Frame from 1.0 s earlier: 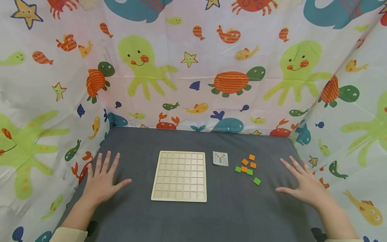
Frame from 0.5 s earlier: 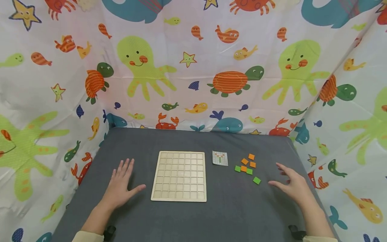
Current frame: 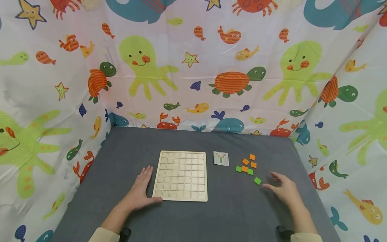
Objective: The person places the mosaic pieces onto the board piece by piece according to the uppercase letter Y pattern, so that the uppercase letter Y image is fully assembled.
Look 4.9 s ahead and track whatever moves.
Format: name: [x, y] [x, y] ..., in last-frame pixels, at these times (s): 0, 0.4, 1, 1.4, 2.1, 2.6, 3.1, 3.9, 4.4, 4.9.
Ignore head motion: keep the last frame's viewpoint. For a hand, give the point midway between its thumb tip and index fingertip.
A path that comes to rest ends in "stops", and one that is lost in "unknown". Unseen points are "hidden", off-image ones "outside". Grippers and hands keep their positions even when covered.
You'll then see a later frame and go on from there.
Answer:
green square mosaic tile: [258, 181] [258, 181] [258, 181] [258, 180] [259, 178] [258, 176] [254, 172] [239, 168] [227, 169] [215, 169]
right hand: [266, 178] [262, 178] [259, 179] [259, 180] [260, 178] [259, 176] [255, 172] [240, 169] [228, 168] [217, 170]

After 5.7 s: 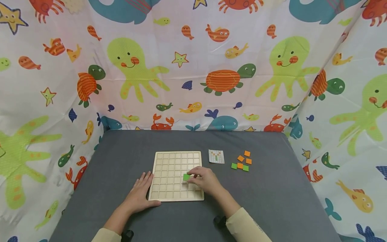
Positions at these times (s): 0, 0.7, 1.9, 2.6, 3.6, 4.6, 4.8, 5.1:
green square mosaic tile: [186, 177] [178, 184] [178, 187] stops
right hand: [189, 177] [180, 184] [179, 186] [179, 186] [197, 168] [239, 161] [244, 163] [247, 166]

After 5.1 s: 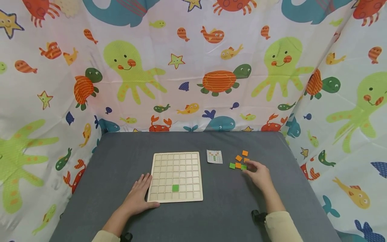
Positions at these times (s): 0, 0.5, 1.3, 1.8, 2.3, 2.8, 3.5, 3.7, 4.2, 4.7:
green square mosaic tile: [244, 167] [243, 168] [244, 167] [238, 163] [229, 164] [219, 165] [207, 166] [203, 167] [193, 170] [181, 175]
right hand: [245, 165] [243, 167] [244, 167] [239, 163] [229, 164] [220, 166] [207, 167] [203, 168] [193, 170] [182, 175]

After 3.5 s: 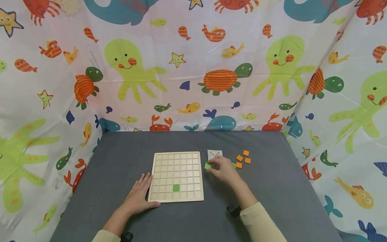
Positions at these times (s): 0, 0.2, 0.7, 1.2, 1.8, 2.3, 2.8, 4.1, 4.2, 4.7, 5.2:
green square mosaic tile: [208, 166] [203, 167] [193, 170] [182, 175] [176, 179] stops
right hand: [208, 167] [204, 168] [194, 170] [182, 175] [177, 179] [177, 180] [177, 177] [207, 162] [211, 162] [229, 164] [234, 166]

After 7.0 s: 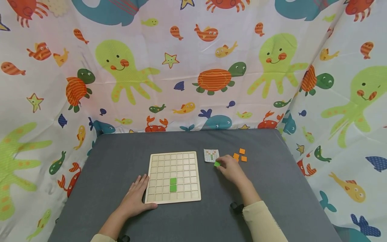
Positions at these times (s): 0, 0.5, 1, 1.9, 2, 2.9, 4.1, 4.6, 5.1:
green square mosaic tile: [217, 164] [208, 165] [202, 165] [180, 170] [177, 172] [173, 174] stops
right hand: [218, 164] [209, 165] [202, 165] [181, 170] [178, 171] [174, 173] [188, 162] [204, 159] [219, 159]

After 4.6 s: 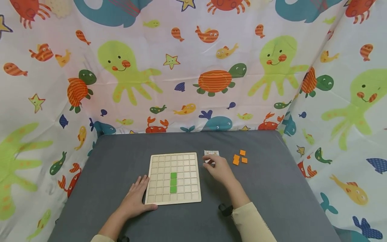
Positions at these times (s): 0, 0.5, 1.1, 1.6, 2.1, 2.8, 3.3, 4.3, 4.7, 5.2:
orange square mosaic tile: [244, 160] [244, 160] [244, 160] [244, 160] [243, 161] [242, 158] [232, 156] [203, 156] [194, 157] [181, 157]
right hand: [204, 160] [220, 160] [237, 158] [244, 159] [243, 160] [242, 158] [233, 155] [204, 156] [195, 157] [182, 157]

